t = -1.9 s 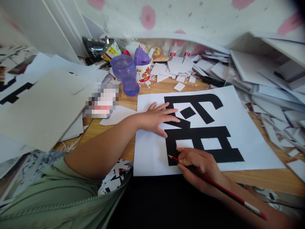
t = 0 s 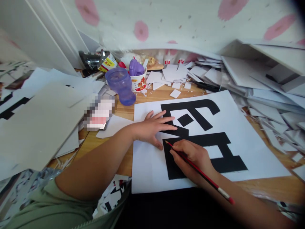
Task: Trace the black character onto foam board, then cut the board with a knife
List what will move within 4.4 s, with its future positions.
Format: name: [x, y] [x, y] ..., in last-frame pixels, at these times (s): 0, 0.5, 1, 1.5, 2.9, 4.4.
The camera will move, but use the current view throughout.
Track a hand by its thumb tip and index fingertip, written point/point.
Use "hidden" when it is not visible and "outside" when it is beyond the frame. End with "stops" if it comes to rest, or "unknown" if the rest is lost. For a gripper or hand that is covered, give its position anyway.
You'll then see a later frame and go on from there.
red and black pencil: [196, 169] [189, 170] [192, 171] [197, 171] [208, 169] [224, 166]
right hand: [174, 152]/[173, 154] [172, 151]/[169, 153] [176, 150]/[175, 157] [180, 150]/[178, 156] [189, 148]/[187, 153] [201, 146]/[200, 150]

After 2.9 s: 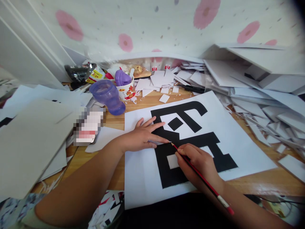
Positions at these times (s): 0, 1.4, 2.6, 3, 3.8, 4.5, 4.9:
red and black pencil: [198, 174] [214, 169] [219, 167] [223, 165] [233, 163] [242, 160] [242, 158]
left hand: [156, 146]/[168, 143] [167, 147]/[175, 142] [165, 146]/[180, 139] [164, 145]/[180, 139] stops
right hand: [180, 154]/[179, 159] [191, 150]/[191, 155] [198, 148]/[197, 153] [200, 147]/[199, 149] [209, 145]/[207, 147] [216, 142]/[213, 143] [217, 142]/[214, 142]

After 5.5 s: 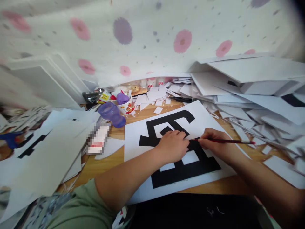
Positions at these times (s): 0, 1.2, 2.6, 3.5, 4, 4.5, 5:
red and black pencil: [224, 141] [212, 123] [218, 119] [231, 132] [233, 134] [234, 133] [237, 130]
left hand: [187, 150]/[185, 145] [180, 144]/[189, 139] [179, 144]/[194, 137] [188, 149]/[193, 138] [188, 149]/[194, 138] [188, 149]/[194, 138] [189, 149]/[196, 140]
right hand: [199, 140]/[203, 143] [195, 129]/[202, 132] [204, 128]/[210, 128] [205, 130]/[212, 136] [207, 133]/[214, 138] [209, 136]/[217, 140] [211, 133]/[220, 138]

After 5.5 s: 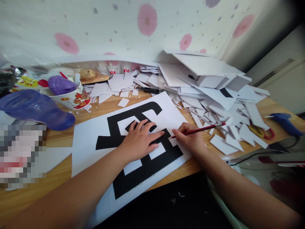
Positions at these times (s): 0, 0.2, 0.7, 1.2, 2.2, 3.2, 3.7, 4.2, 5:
red and black pencil: [196, 130] [196, 131] [198, 129] [198, 129] [202, 126] [153, 123] [153, 123] [153, 120] [153, 119]
left hand: [157, 144]/[163, 133] [157, 144]/[164, 133] [156, 143]/[163, 133] [156, 143]/[164, 133] [169, 175]/[171, 153] [170, 185]/[173, 155] stops
right hand: [173, 130]/[180, 138] [173, 131]/[181, 137] [177, 129]/[184, 135] [177, 128]/[184, 135] [177, 122]/[182, 128] [137, 131]/[147, 133] [136, 131]/[146, 134] [137, 128]/[146, 131] [137, 125]/[145, 129]

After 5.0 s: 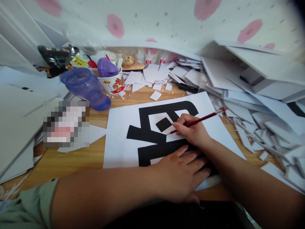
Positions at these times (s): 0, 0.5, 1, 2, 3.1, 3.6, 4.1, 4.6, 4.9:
red and black pencil: [195, 122] [186, 114] [187, 117] [188, 117] [188, 115] [189, 115] [196, 127] [193, 126] [194, 124]
right hand: [173, 123]/[181, 130] [167, 120]/[177, 123] [166, 121]/[176, 126] [169, 121]/[179, 125] [170, 121]/[180, 124] [170, 120]/[180, 124] [171, 125]/[179, 131] stops

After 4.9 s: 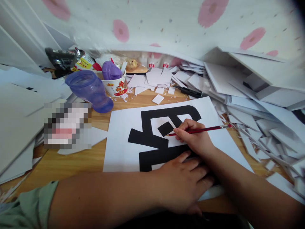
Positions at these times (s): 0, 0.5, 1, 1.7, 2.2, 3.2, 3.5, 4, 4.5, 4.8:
red and black pencil: [198, 130] [200, 132] [198, 133] [202, 132] [204, 131] [209, 122] [198, 113] [198, 116] [200, 115] [202, 115]
right hand: [174, 129]/[182, 135] [175, 128]/[183, 135] [173, 131]/[181, 136] [177, 129]/[184, 135] [180, 127]/[187, 134] [187, 118]/[195, 124] [179, 113]/[187, 117] [177, 114]/[184, 119] [180, 117]/[186, 120] [182, 117]/[188, 120]

